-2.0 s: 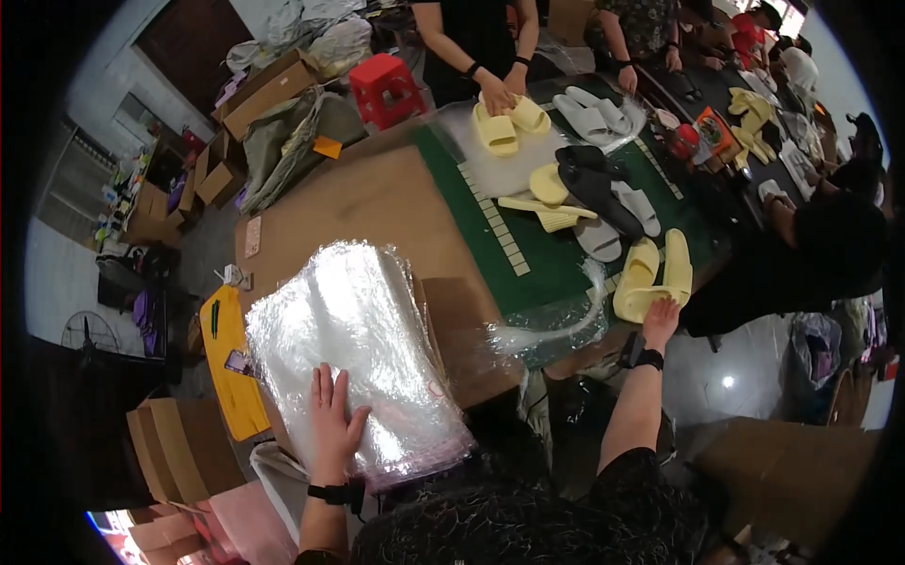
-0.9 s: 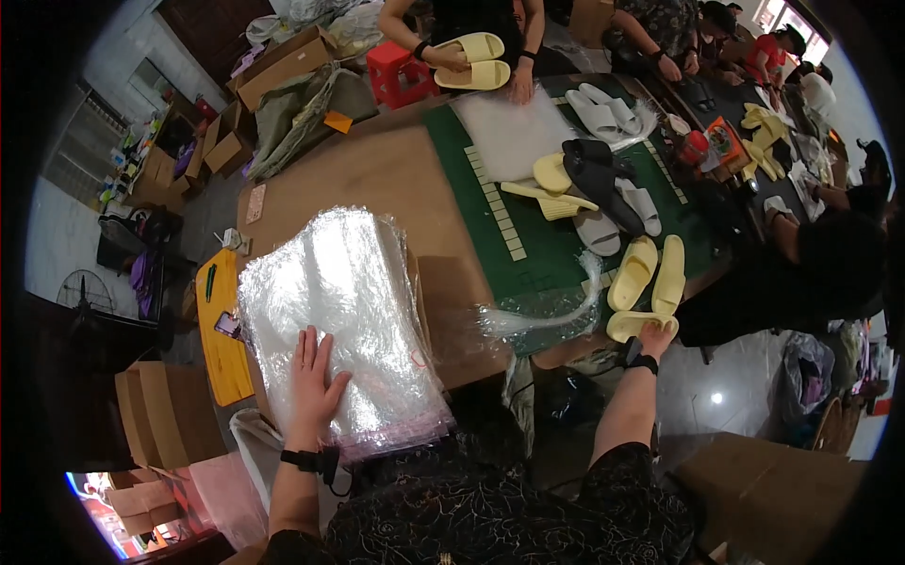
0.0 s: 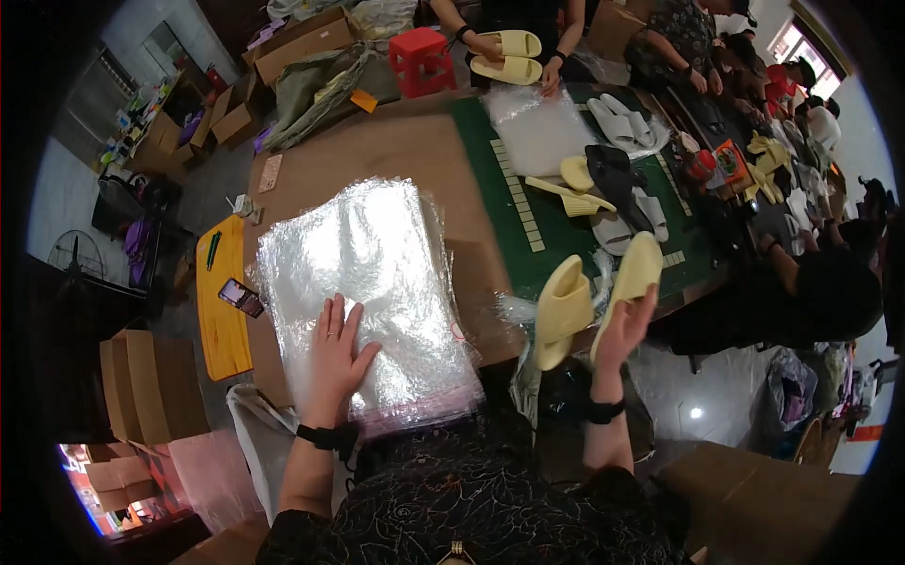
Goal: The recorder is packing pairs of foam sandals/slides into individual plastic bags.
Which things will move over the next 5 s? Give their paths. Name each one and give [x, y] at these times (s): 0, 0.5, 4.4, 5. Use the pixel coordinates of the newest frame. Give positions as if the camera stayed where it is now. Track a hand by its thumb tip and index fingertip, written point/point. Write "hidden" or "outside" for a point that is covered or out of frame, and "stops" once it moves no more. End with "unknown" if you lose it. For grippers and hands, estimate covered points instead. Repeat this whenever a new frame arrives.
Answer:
pair of yellow slides: [597, 304] [540, 279] [498, 351] [475, 435]
clear plastic bag: [368, 304] [368, 304] [368, 304] [354, 324]
right hand: [625, 302]/[655, 284] [545, 287]/[565, 257] [515, 351]/[529, 327] [504, 436]/[512, 418]

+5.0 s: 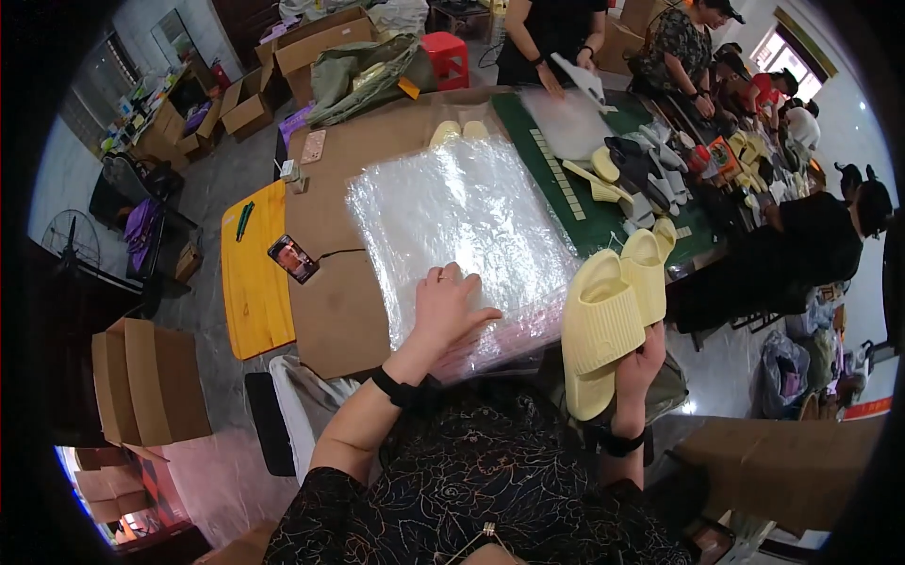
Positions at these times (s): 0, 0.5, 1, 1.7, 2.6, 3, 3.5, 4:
pair of yellow slides: [612, 318] [533, 342] [521, 292] [488, 255] [596, 327] [608, 357] stops
clear plastic bag: [464, 254] [460, 253] [473, 252] [476, 260] [598, 322] [610, 354] stops
left hand: [490, 314]/[476, 282] [477, 279]/[476, 276] [508, 314]/[519, 297] [451, 288]/[437, 254] [446, 297]/[426, 256] [439, 301]/[420, 259] [445, 306]/[423, 262] [450, 307]/[425, 265]
right hand: [626, 325]/[631, 305] [559, 360]/[555, 340] [528, 304]/[534, 294] [537, 327]/[534, 327] [602, 329]/[603, 327] [629, 349]/[631, 359] [606, 211]/[611, 215] [613, 184]/[620, 185]

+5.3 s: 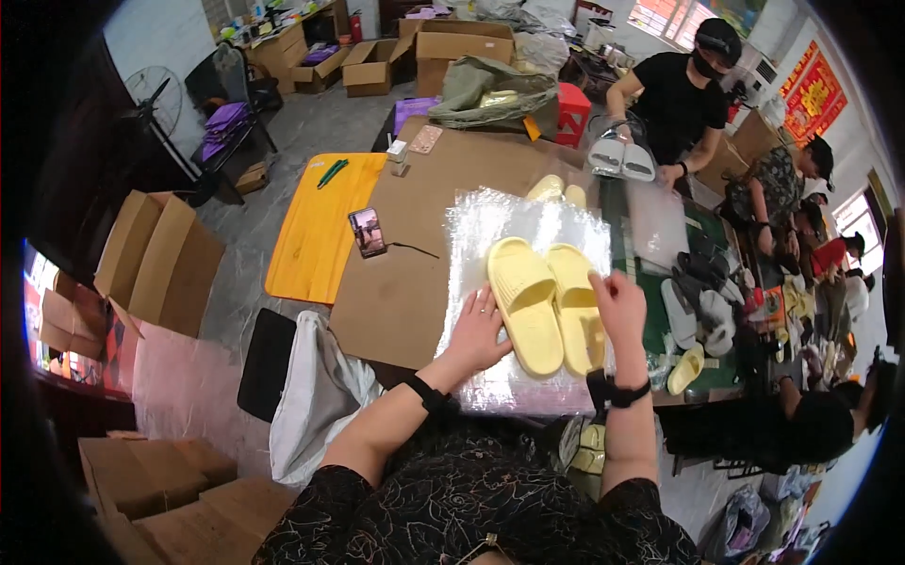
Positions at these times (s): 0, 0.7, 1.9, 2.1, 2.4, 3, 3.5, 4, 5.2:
pair of yellow slides: [546, 304] [552, 295] [587, 420] [569, 420] [572, 418] [557, 302] [554, 317] [550, 309] hidden
clear plastic bag: [523, 299] [523, 299] [528, 301] [527, 299] [539, 310] [546, 314] [540, 328] [539, 318] hidden
left hand: [517, 337]/[508, 295] [519, 339]/[509, 295] [539, 344]/[551, 333] [544, 342]/[557, 328] [558, 364]/[575, 349] [550, 400]/[577, 385] [524, 329]/[525, 287] [523, 337]/[519, 291] [496, 337]/[502, 300]
right hand: [589, 280]/[602, 292] [553, 293]/[567, 296] [587, 446]/[600, 424] [566, 441]/[578, 438] [565, 420]/[577, 425] [545, 325]/[558, 306] [587, 348]/[592, 350] [557, 308]/[566, 313] [658, 377]/[655, 379]

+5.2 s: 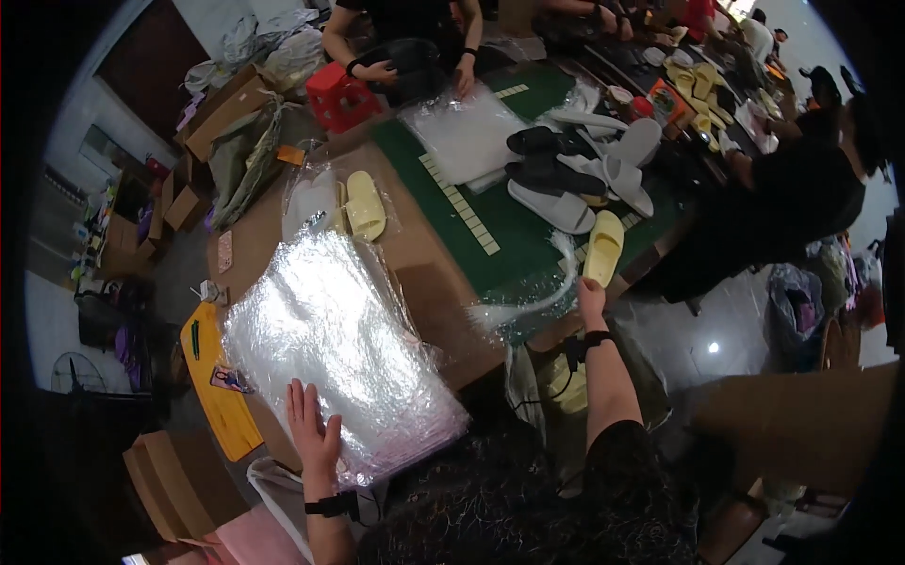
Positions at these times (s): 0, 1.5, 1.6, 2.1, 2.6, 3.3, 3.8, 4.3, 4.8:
pair of black slides: [549, 161] [463, 274] [477, 276] [483, 241] [483, 196] [347, 364] [342, 360] [361, 352] [379, 352]
pair of light grey slides: [563, 198] [471, 242] [469, 266] stops
pair of yellow slides: [604, 249] [538, 222] [509, 237] stops
left hand: [334, 418]/[312, 388] [339, 417]/[315, 388] [340, 413]/[316, 384] [346, 411]/[318, 384] [351, 404]/[322, 377] [360, 397]/[351, 371] [362, 400]/[344, 375] [353, 397]/[326, 369] [349, 420]/[328, 390]
right hand: [576, 278]/[578, 279] [502, 218]/[501, 214] [500, 233]/[508, 224] [518, 195]/[528, 183] [698, 207]/[720, 166] [400, 378]/[403, 336] [337, 366]/[332, 340] [361, 354]/[367, 335] [371, 362]/[376, 334]

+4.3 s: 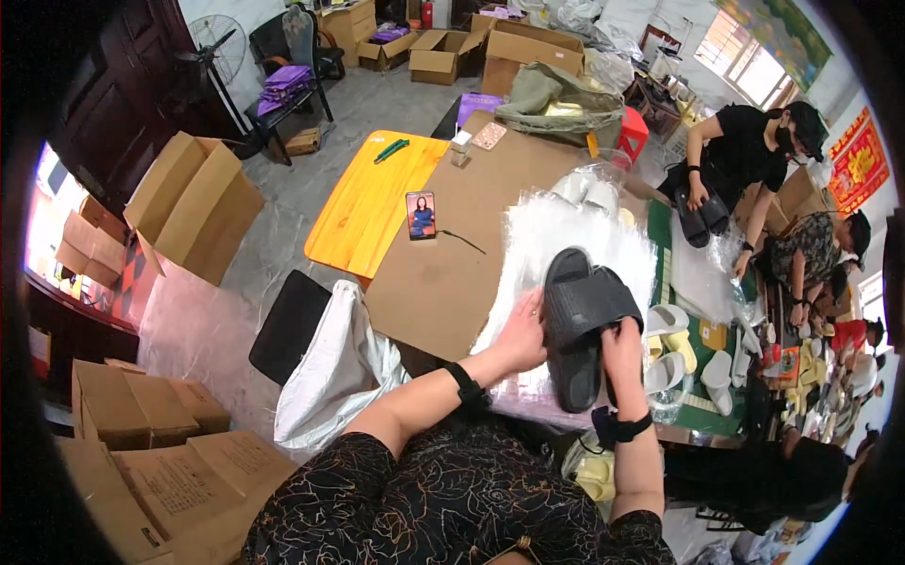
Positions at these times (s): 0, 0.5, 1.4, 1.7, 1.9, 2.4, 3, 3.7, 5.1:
pair of black slides: [587, 322] [584, 333] [582, 337] [584, 340] [582, 342] [583, 339] [593, 336] [650, 426] [597, 364]
clear plastic bag: [568, 299] [568, 299] [568, 299] [568, 299] [568, 299] [568, 299] [568, 299] [565, 313] [577, 324]
left hand: [557, 342]/[559, 305] [538, 353]/[548, 320] [418, 223]/[406, 197] [423, 223]/[417, 189] [419, 219]/[417, 194] [411, 202]/[411, 182] [549, 357]/[553, 314] [549, 366]/[561, 348] [592, 406]/[610, 387]
right hand: [608, 326]/[621, 320] [589, 335]/[609, 323] [581, 344]/[595, 350] [585, 350]/[598, 357] [586, 354]/[598, 357] [587, 348]/[599, 353] [604, 339]/[615, 342] [652, 440]/[656, 438] [596, 378]/[605, 379]

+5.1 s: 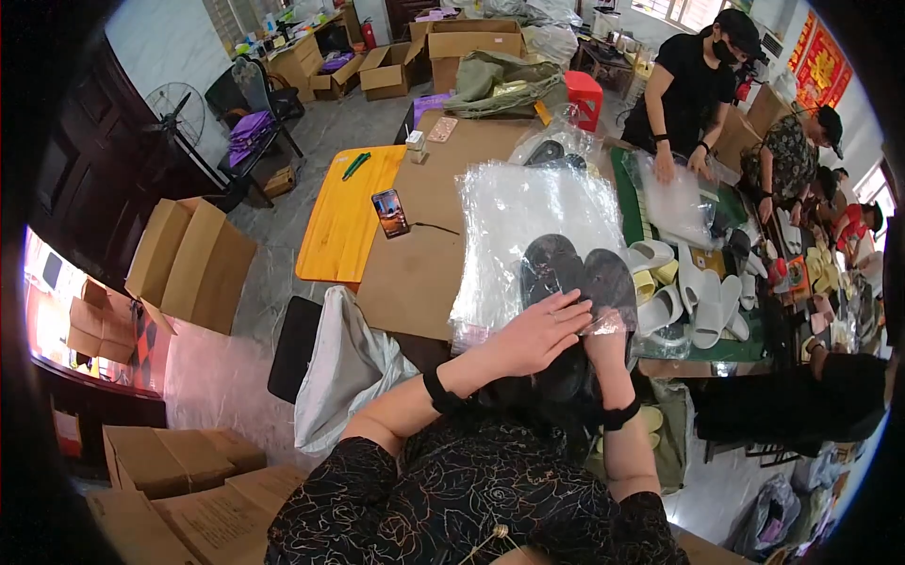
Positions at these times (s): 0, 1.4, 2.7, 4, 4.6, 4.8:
pair of black slides: [577, 304] [557, 269] [580, 290] hidden hidden hidden
pair of light grey slides: [653, 282] [653, 282] [653, 282] [657, 279] [722, 247] [722, 241]
clear plastic bag: [544, 268] [550, 282] [571, 303] hidden hidden hidden
left hand: [573, 339]/[588, 317] [523, 278]/[512, 244] [516, 287]/[516, 251] [521, 295]/[519, 266] stops
right hand: [582, 319]/[592, 318] [561, 381]/[559, 357] [592, 290]/[596, 301] [667, 300]/[663, 303] [741, 273]/[732, 275] [779, 280]/[772, 268]

